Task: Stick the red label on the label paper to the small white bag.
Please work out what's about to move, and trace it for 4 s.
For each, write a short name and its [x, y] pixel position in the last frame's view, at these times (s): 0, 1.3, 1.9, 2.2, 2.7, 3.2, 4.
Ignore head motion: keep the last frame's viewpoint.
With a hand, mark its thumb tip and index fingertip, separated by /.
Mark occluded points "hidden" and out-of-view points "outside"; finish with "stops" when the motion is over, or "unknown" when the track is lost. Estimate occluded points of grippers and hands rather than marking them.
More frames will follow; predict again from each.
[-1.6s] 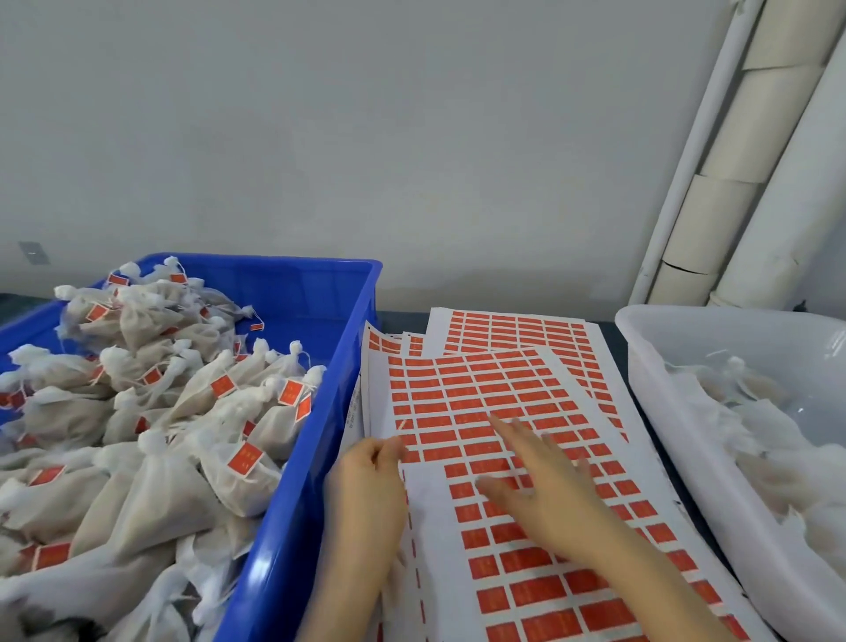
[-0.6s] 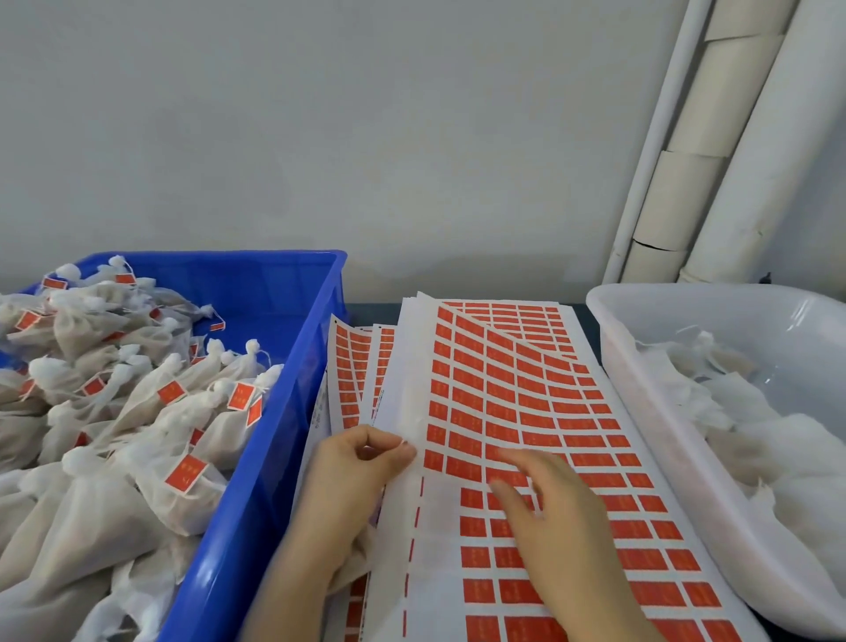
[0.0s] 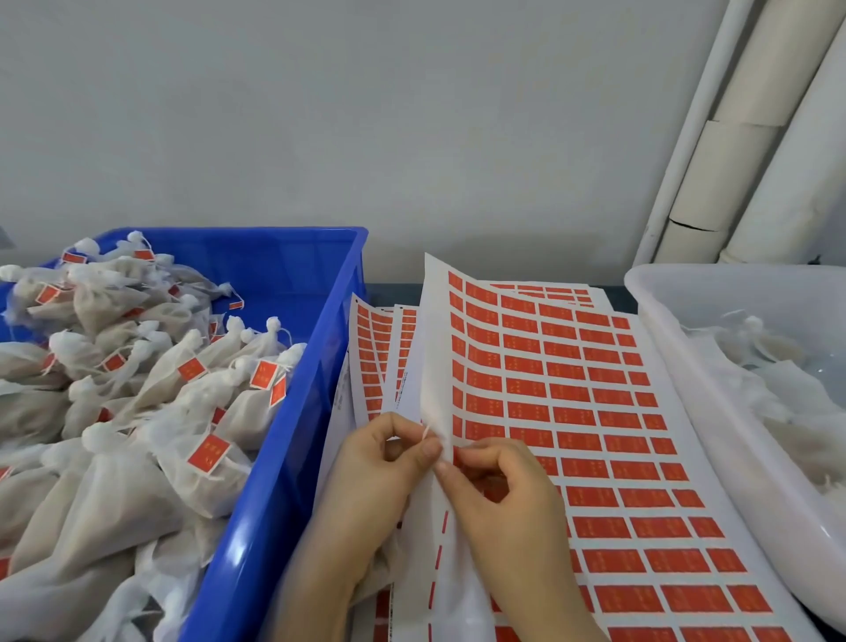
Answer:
sheet of red labels: [562, 457] [559, 461] [565, 481] stops
small white drawstring bag: [381, 567] [375, 564] [410, 551] [470, 510] [469, 532] [472, 536] [487, 549]
red label sticker: [478, 453] [481, 451] [543, 402] [536, 393] [519, 417] [484, 436] [499, 429]
left hand: [435, 432]/[433, 438] [424, 426]/[419, 429] [425, 405]/[437, 429] [465, 431]/[489, 411] [474, 422]/[491, 413] [482, 425]/[496, 419] [517, 439]/[518, 417]
right hand: [431, 463]/[446, 458] [492, 438]/[486, 449] [572, 407]/[548, 400] [540, 414]/[537, 396] [545, 430]/[533, 395] [499, 436]/[514, 387] [516, 436]/[535, 392]

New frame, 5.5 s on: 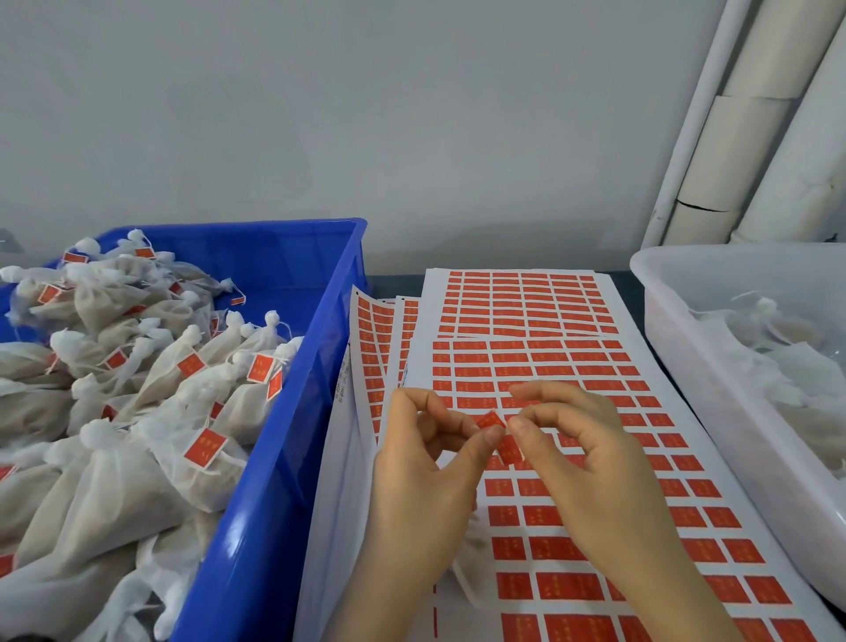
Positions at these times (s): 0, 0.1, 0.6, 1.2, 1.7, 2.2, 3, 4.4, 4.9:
small white drawstring bag: [472, 553] [471, 554] [464, 544] [456, 533] [463, 541] [471, 568] [467, 546] [422, 415] [169, 365]
red label sticker: [500, 437] [500, 437] [503, 416] [488, 429] [492, 422] [488, 430] [491, 428] [343, 282] [132, 237]
left hand: [505, 426]/[457, 410] [506, 425]/[459, 411] [510, 447]/[520, 405] [481, 420]/[480, 408] [481, 417]/[494, 408] [482, 423]/[489, 435] [479, 415]/[484, 412] [478, 404]/[447, 356] [475, 441]/[460, 400]
right hand: [513, 427]/[504, 421] [513, 426]/[502, 421] [521, 413]/[500, 424] [533, 398]/[535, 370] [500, 424]/[496, 412] [496, 425]/[484, 431] [500, 423]/[489, 433] [349, 244]/[360, 272] [144, 184]/[145, 205]

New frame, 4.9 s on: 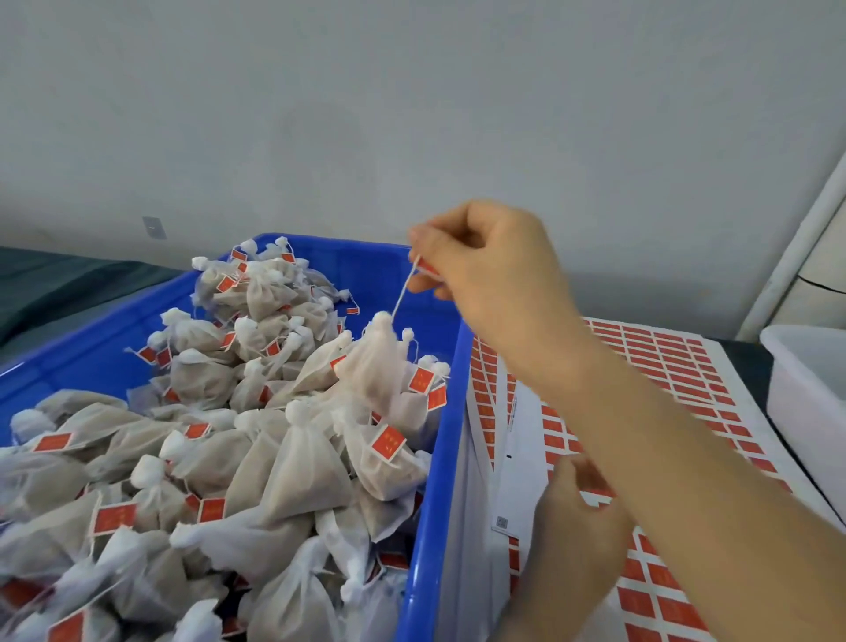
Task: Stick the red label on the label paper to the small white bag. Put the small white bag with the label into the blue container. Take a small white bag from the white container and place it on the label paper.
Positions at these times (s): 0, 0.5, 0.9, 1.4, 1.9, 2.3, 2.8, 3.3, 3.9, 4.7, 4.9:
small white drawstring bag: [374, 367] [363, 397] stops
red label sticker: [428, 269] [407, 417] hidden hidden hidden hidden hidden hidden hidden hidden hidden
small white drawstring bag: hidden hidden outside outside outside [721, 457] [635, 489] [618, 485] [664, 529] [671, 557] [673, 565]
left hand: [611, 487]/[593, 444] [619, 454]/[620, 459] [615, 467]/[627, 476] [608, 482]/[624, 487] [612, 475]/[627, 478] [831, 537]/[761, 392] [674, 444]/[668, 446] [668, 465]/[662, 470] [716, 514]/[699, 530] [709, 521]/[699, 532] [667, 440]/[694, 517]
right hand: [410, 223]/[411, 240] [582, 316]/[580, 322] outside outside outside [726, 398]/[732, 354] [683, 455]/[668, 447] [670, 459]/[676, 463] [808, 449]/[770, 434] [779, 443]/[765, 451] [729, 451]/[731, 454]

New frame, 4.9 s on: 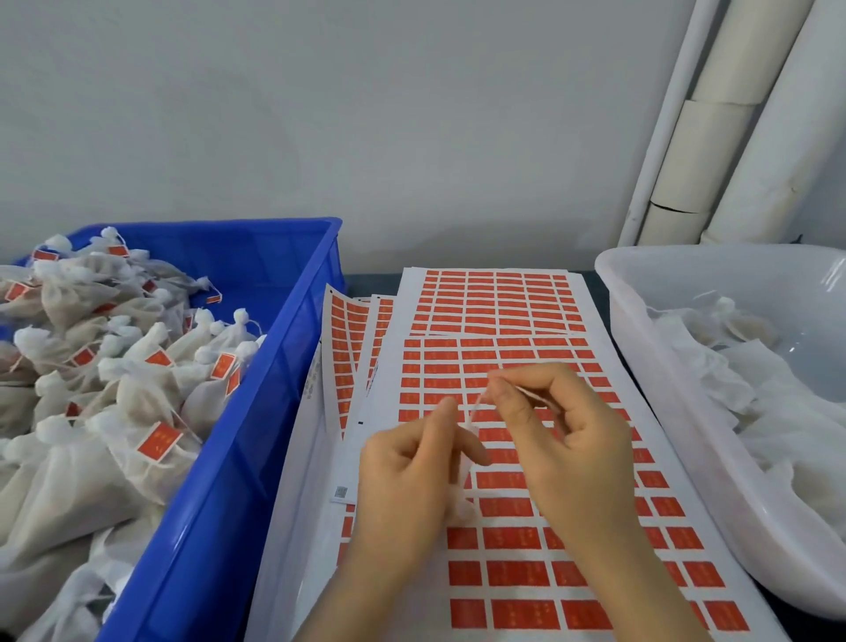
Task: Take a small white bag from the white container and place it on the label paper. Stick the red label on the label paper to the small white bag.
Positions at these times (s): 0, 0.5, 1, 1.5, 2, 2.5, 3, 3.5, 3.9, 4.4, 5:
small white drawstring bag: [459, 500] [463, 499] [431, 430] [427, 459] [428, 439] [412, 449] [422, 463] [431, 448] [430, 441] [438, 460] [457, 495]
left hand: [446, 381]/[486, 450] [449, 412]/[461, 445] [425, 406]/[450, 426] [447, 453]/[443, 456] [430, 439]/[427, 409] [413, 411]/[413, 402] [410, 420]/[419, 417] [440, 420]/[442, 418] [428, 419]/[432, 416] [435, 410]/[453, 401] [464, 442]/[475, 439]
right hand: [490, 381]/[489, 384] [458, 416]/[448, 428] [436, 432]/[449, 423] [435, 478]/[440, 484] [432, 467]/[429, 457] [410, 462]/[422, 458] [406, 471]/[404, 448] [436, 425]/[433, 434] [442, 439]/[440, 439] [432, 442]/[442, 442] [459, 433]/[459, 427]

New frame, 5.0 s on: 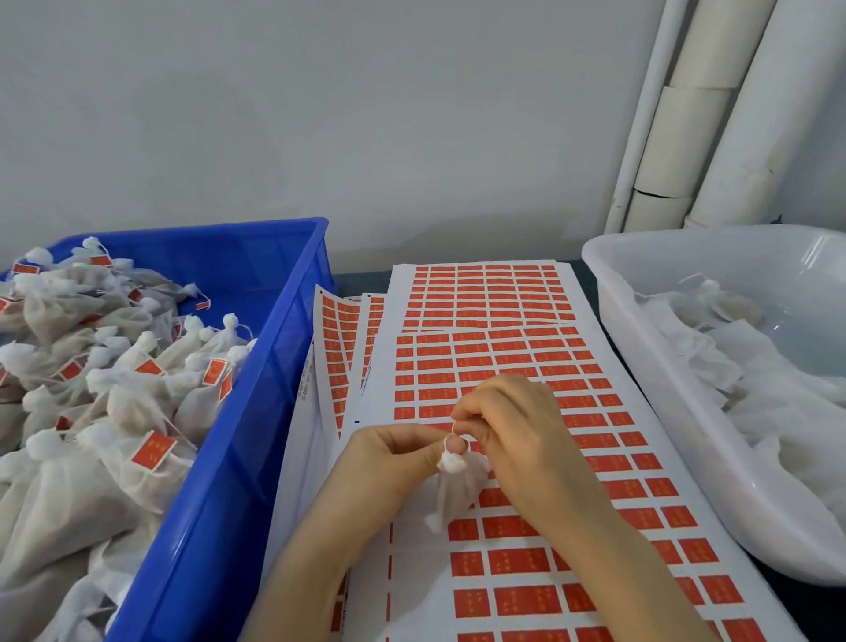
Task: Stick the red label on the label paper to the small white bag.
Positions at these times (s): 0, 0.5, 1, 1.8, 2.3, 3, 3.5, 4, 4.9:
small white drawstring bag: [456, 486] [433, 458] [435, 473] [449, 482] [457, 482] [473, 523] [481, 526] [484, 547] [455, 533]
left hand: [460, 433]/[471, 430] [423, 397]/[449, 399] [431, 395]/[449, 401] [433, 392]/[464, 395] [465, 413]/[467, 418] [488, 431]/[513, 477] [509, 450]/[525, 456] [504, 451]/[522, 467] [403, 419]/[399, 421]
right hand: [455, 425]/[455, 420] [457, 395]/[443, 384] [448, 410]/[438, 405] [467, 388]/[461, 396] [517, 378]/[512, 383] [508, 380]/[490, 392] [509, 375]/[500, 369] [517, 373]/[497, 374] [428, 452]/[485, 368]

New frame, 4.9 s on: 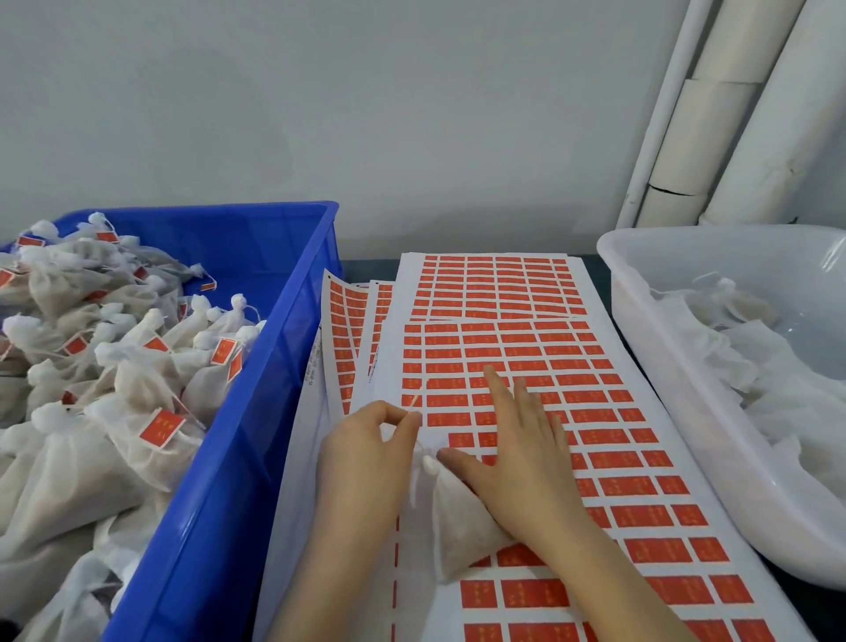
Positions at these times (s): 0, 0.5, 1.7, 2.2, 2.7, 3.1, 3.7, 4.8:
sheet of red labels: [535, 453] [535, 453] [533, 426] [534, 428] [534, 428] [532, 428] [536, 431] [533, 451]
small white drawstring bag: [461, 523] [442, 509] [434, 505] [440, 509] [437, 509] [438, 506] [444, 502] [439, 497]
red label sticker: hidden [447, 410] [447, 410] [444, 392] [444, 393] [442, 393] [458, 392] [500, 369]
left hand: [412, 407]/[408, 409] [395, 397]/[393, 399] [400, 390]/[412, 384] [411, 389]/[421, 385] [410, 386]/[414, 385] [413, 389]/[422, 383] [405, 386]/[409, 383] [421, 378]/[426, 356]
right hand: [437, 441]/[497, 359] [441, 439]/[491, 362] [396, 406]/[422, 375] [424, 399]/[421, 394] [427, 398]/[423, 386] [420, 400]/[418, 383] [464, 380]/[460, 397] [510, 357]/[504, 341]

